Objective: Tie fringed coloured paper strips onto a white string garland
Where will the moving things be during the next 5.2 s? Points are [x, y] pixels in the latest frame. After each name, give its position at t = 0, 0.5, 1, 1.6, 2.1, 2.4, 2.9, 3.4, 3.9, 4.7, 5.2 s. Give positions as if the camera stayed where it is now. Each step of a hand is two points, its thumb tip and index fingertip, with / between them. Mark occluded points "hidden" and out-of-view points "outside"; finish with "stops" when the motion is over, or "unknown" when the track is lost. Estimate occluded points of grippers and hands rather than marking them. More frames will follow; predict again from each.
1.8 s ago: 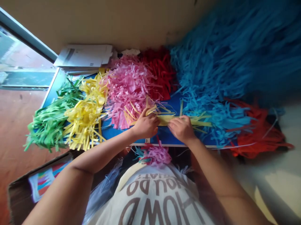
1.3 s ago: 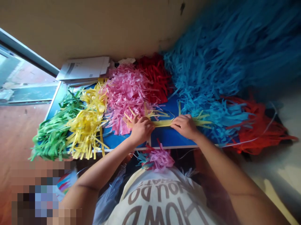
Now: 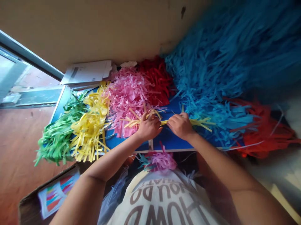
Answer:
yellow fringed paper strip: [164, 122] [165, 125] [166, 126] [166, 124] [167, 123] [167, 123] [165, 124] [166, 126] [166, 126] [171, 147] [162, 150]
left hand: [161, 126]/[160, 126] [154, 127]/[155, 127] [156, 125]/[154, 127] [161, 127]/[161, 128] [163, 125]/[162, 126] [164, 124]/[163, 125] [164, 123]/[161, 125] [158, 126]/[157, 127] [158, 126]/[157, 126] [158, 138]/[166, 136] [160, 136]/[162, 135]
right hand: [167, 122]/[168, 124] [174, 125]/[176, 128] [176, 125]/[179, 126] [172, 124]/[173, 126] [170, 123]/[172, 124] [170, 122]/[171, 123] [168, 122]/[168, 123] [175, 125]/[177, 127] [175, 124]/[177, 125] [166, 134]/[165, 136] [164, 134]/[168, 136]

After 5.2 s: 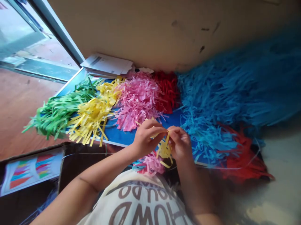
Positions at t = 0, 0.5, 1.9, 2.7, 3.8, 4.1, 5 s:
yellow fringed paper strip: [164, 145] [160, 139] [150, 150] [153, 150] [173, 153] [165, 152] [158, 152]
white garland string: [223, 168] [223, 168] [223, 168] [223, 168] [220, 166] [213, 166] [169, 140]
left hand: [166, 133]/[168, 132] [161, 128]/[162, 129] [163, 138]/[163, 139] [166, 141]/[166, 141] [177, 140]/[176, 141] [168, 139]/[167, 138] [167, 137]/[164, 136]
right hand: [171, 132]/[171, 136] [176, 123]/[173, 124] [165, 139]/[167, 137] [169, 142]/[170, 140] [269, 144]/[265, 142] [264, 145]/[262, 142] [169, 142]/[169, 145]

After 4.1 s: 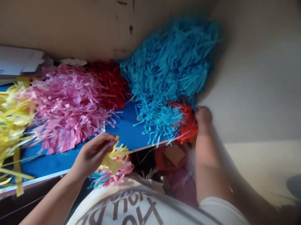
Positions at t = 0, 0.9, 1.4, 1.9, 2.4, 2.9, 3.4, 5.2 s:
yellow fringed paper strip: [114, 157] [84, 171] [75, 178] [79, 177] [82, 173] [92, 169] [95, 169] [40, 201]
white garland string: [176, 139] [122, 141] [119, 146] [120, 146] [122, 146] [123, 144] [124, 145] outside
left hand: [114, 143]/[115, 141] [108, 142]/[110, 141] [105, 147]/[106, 144] [106, 146]/[106, 145] [106, 145]/[106, 144] [110, 145]/[112, 145] [112, 147]/[109, 146] outside
right hand: [198, 110]/[197, 109] [117, 145]/[120, 147] [112, 151]/[116, 154] [115, 150]/[117, 153] [114, 151]/[119, 154] [117, 147]/[116, 149] [114, 147]/[118, 145] unknown

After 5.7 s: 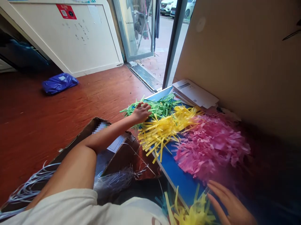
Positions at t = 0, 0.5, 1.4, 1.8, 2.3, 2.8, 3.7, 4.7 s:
left hand: [147, 116]/[149, 115] [149, 112]/[148, 113] [152, 112]/[149, 109] [154, 108]/[149, 109] [149, 102]/[147, 101] [151, 108]/[153, 110] [152, 109]/[151, 113] [156, 100]/[154, 103]
right hand: [211, 198]/[208, 185] [205, 198]/[202, 185] [191, 177]/[187, 171] [161, 113]/[160, 112] [163, 108]/[161, 109] [160, 107]/[160, 109] [164, 109]/[163, 110] [144, 120]/[149, 114]

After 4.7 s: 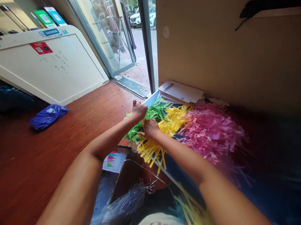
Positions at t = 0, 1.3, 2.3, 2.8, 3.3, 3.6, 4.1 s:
green fringed paper strip: [147, 117] [181, 108] [286, 192] [266, 213] [252, 205] [250, 204] [246, 201]
left hand: [146, 110]/[144, 113] [200, 78]/[190, 91] [250, 186]/[249, 186] [240, 212]/[249, 213] [232, 199]/[234, 199] [235, 189]/[227, 187] [233, 186]/[224, 182]
right hand: [139, 133]/[143, 125] [164, 128]/[170, 102] [279, 194]/[287, 177] outside outside [270, 216]/[265, 219] [266, 210]/[265, 217]

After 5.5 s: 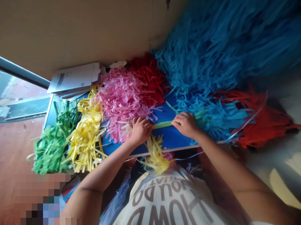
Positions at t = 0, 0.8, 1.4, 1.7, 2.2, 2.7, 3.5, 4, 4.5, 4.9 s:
green fringed paper strip: [162, 125] [164, 123] [162, 124] [162, 124] [162, 124] [163, 124] [162, 124] [164, 123] [159, 119] [182, 191]
left hand: [154, 126]/[152, 129] [156, 126]/[157, 126] [155, 126]/[155, 127] [153, 126]/[153, 125] [155, 124]/[154, 125] [158, 126]/[158, 127] [153, 124]/[151, 126] [156, 126]/[160, 125] [156, 121]/[157, 123] [153, 159]/[157, 158]
right hand: [172, 122]/[174, 125] [171, 123]/[170, 123] [168, 124]/[168, 124] [171, 122]/[173, 124] [172, 121]/[173, 122] [167, 121]/[169, 123] [170, 122]/[172, 123] [169, 121]/[169, 120] [159, 119]/[161, 121] [158, 163]/[159, 153]

